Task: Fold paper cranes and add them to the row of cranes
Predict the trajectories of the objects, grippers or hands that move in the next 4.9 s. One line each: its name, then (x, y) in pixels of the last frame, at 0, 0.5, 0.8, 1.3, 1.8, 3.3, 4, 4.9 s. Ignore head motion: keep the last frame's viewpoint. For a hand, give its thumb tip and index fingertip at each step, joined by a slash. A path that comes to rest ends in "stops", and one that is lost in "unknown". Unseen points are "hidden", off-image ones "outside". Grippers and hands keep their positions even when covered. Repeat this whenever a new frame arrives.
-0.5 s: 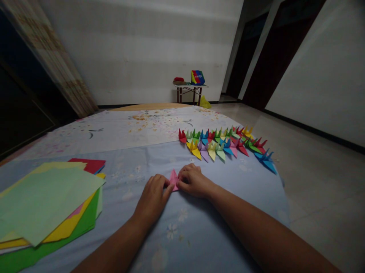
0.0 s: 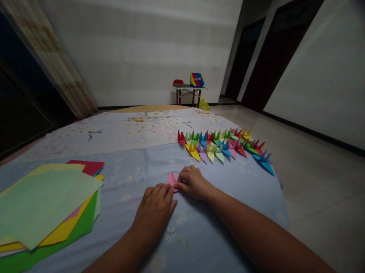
left hand: (174, 200)/(176, 191) (174, 203)/(176, 191) (173, 203)/(177, 191) (172, 205)/(177, 190) (173, 203)/(176, 187) (174, 206)/(180, 193) (173, 206)/(178, 193) (170, 207)/(180, 193)
right hand: (175, 187)/(179, 185) (174, 186)/(177, 184) (174, 184)/(178, 183) (172, 181)/(177, 178) (177, 181)/(179, 181) (176, 189)/(177, 185) (177, 187)/(180, 184) (175, 183)/(175, 173)

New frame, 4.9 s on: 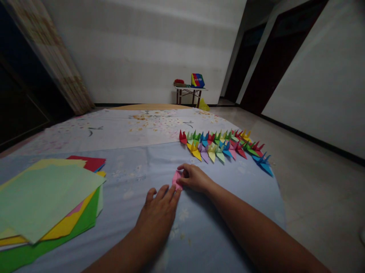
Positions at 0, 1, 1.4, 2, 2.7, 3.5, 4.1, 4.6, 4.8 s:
pink paper crane: (177, 181) (177, 183) (177, 183) (176, 181) (176, 180) (172, 176) (179, 171) (175, 177) (176, 176)
left hand: (172, 205)/(181, 191) (174, 205)/(182, 191) (173, 204)/(182, 191) (172, 205)/(181, 190) (170, 196)/(174, 185) (169, 184)/(170, 182) (164, 178)/(163, 175) (170, 178)/(174, 175) (173, 181)/(174, 176)
right hand: (177, 181)/(176, 172) (175, 174)/(180, 171) (174, 173)/(180, 170) (179, 183)/(182, 179) (180, 181)/(182, 178) (176, 190)/(174, 179) (182, 177)/(179, 175) (180, 186)/(177, 182) (179, 184)/(176, 177)

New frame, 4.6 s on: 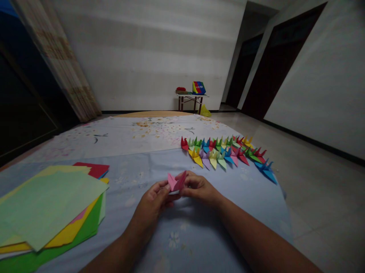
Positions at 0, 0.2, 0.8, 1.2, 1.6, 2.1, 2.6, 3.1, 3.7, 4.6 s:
pink paper crane: (177, 184) (178, 183) (177, 185) (174, 184) (174, 183) (176, 186) (178, 182) (171, 171) (166, 169) (168, 171)
left hand: (172, 185)/(176, 182) (175, 188)/(176, 183) (178, 192)/(180, 190) (176, 190)/(178, 188) (176, 190)/(177, 187) (181, 191)/(182, 189) (183, 188)/(182, 184) (173, 175)/(173, 175) (170, 173)/(170, 170) (172, 176)/(172, 171)
right hand: (181, 194)/(179, 189) (180, 191)/(178, 183) (178, 188)/(177, 180) (178, 187)/(177, 180) (177, 184)/(178, 179) (179, 183)/(180, 184) (180, 179)/(182, 182) (182, 178)/(180, 169) (173, 182)/(178, 164) (176, 180)/(176, 167)

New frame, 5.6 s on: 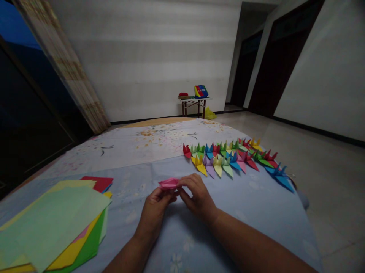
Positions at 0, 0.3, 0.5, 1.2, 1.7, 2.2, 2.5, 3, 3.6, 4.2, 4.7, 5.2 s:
pink paper crane: (169, 184) (171, 183) (178, 180) (177, 184) (175, 185) (175, 183) (176, 184) (181, 200) stops
left hand: (175, 191)/(174, 185) (178, 192)/(175, 183) (176, 190)/(172, 182) (176, 189)/(168, 185) (182, 196)/(175, 190) (175, 191)/(173, 188) (176, 190)/(169, 182) (179, 202)/(179, 199) (180, 216)/(184, 210) (178, 222)/(188, 209) (177, 224)/(188, 209) (175, 225)/(187, 212)
right hand: (181, 190)/(177, 188) (182, 186)/(180, 185) (182, 183)/(183, 183) (180, 191)/(181, 189) (178, 191)/(181, 189) (177, 191)/(181, 190) (179, 191)/(180, 186) (185, 198)/(186, 201) (183, 200)/(187, 198) (176, 195)/(186, 194) (178, 189)/(186, 187) (180, 195)/(188, 192)

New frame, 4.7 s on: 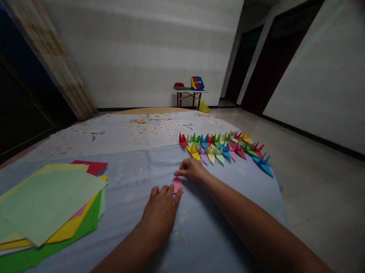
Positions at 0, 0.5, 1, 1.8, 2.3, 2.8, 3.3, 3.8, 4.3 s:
left hand: (172, 202)/(183, 191) (171, 203)/(181, 193) (172, 208)/(183, 192) (174, 211)/(181, 196) (173, 208)/(181, 198) (177, 208)/(182, 198) (175, 193)/(177, 189) (176, 197)/(178, 197) (171, 199)/(176, 200)
right hand: (173, 174)/(180, 173) (175, 179)/(182, 177) (176, 178)/(182, 177) (180, 174)/(182, 175) (177, 181)/(178, 178) (180, 191)/(178, 184) (184, 191)/(180, 192) (191, 189)/(180, 191) (188, 193)/(178, 192)

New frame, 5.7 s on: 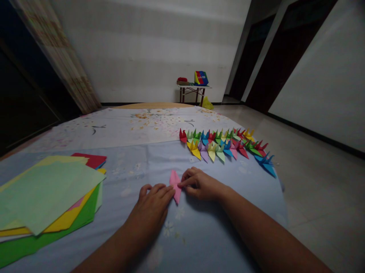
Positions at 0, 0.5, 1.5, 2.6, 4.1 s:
pink paper crane: (175, 187) (175, 186) (165, 180) (175, 186) (176, 185)
left hand: (164, 206)/(177, 192) (166, 205)/(181, 193) (170, 189)/(167, 181) (171, 189)/(171, 181) (172, 187)/(172, 182)
right hand: (187, 190)/(178, 189) (183, 187)/(180, 189) (180, 189)/(168, 178) (179, 180)/(174, 173) (180, 185)/(178, 184)

